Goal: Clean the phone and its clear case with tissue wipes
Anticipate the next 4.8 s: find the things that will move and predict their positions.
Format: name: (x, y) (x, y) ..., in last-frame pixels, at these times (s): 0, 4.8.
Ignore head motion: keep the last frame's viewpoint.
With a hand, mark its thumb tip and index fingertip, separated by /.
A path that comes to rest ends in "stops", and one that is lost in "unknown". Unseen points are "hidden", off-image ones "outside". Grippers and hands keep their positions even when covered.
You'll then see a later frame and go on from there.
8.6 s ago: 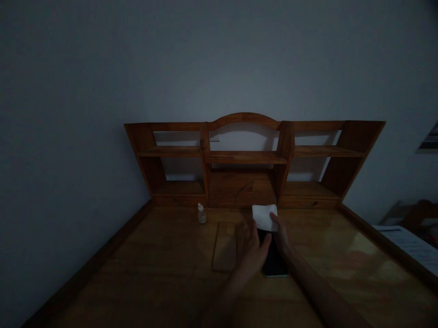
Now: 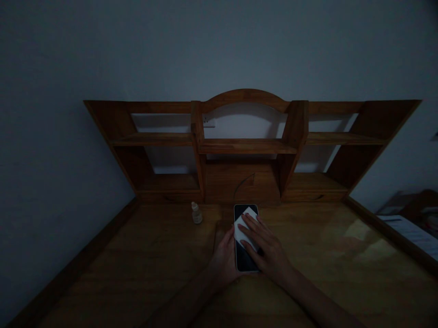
white tissue wipe: (246, 227) (255, 218)
right hand: (247, 243)/(239, 226) (257, 234)/(250, 215)

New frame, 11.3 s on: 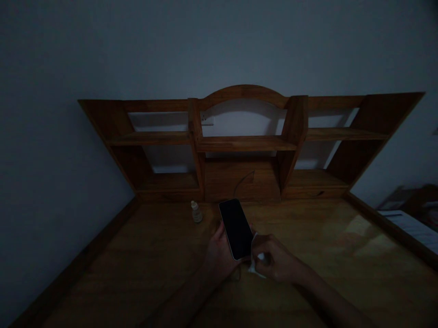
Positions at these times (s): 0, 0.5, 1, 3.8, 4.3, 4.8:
black-screened smartphone: (236, 229) (239, 230) (241, 231) hidden (245, 238) (243, 236)
white tissue wipe: (257, 257) (255, 252) (255, 244) (249, 223) (241, 234) (239, 249)
left hand: (226, 220)/(245, 223) (231, 220)/(253, 225) (232, 222)/(253, 229) unknown
right hand: (255, 264)/(257, 271) (256, 258)/(258, 266) (256, 247)/(251, 254) (252, 238)/(240, 222) (244, 248)/(231, 235) (241, 262)/(229, 256)

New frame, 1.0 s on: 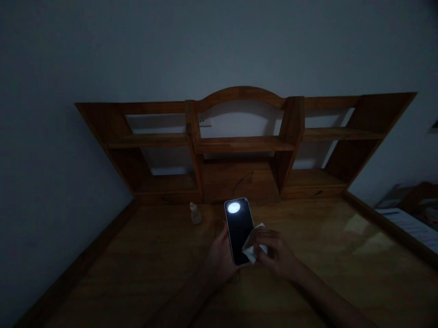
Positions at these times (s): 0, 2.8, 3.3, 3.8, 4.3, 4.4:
white tissue wipe: (254, 244) (247, 223) (240, 235) (238, 250) (243, 258) (243, 257)
right hand: (255, 247)/(250, 255) (250, 239)/(238, 223) (243, 249)/(230, 235) (240, 263)/(228, 257) (245, 268)/(236, 270) (246, 267)/(236, 269)

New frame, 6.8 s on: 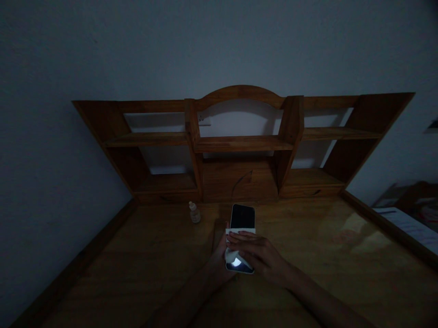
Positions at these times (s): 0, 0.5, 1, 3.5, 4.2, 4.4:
white tissue wipe: (238, 245) (237, 252) (240, 256) (238, 250) (243, 256) (246, 258)
right hand: (241, 255)/(227, 247) (241, 257)/(228, 256) (241, 260)/(234, 262) (243, 262)/(227, 258) (245, 264)/(235, 266) (247, 265)/(237, 267)

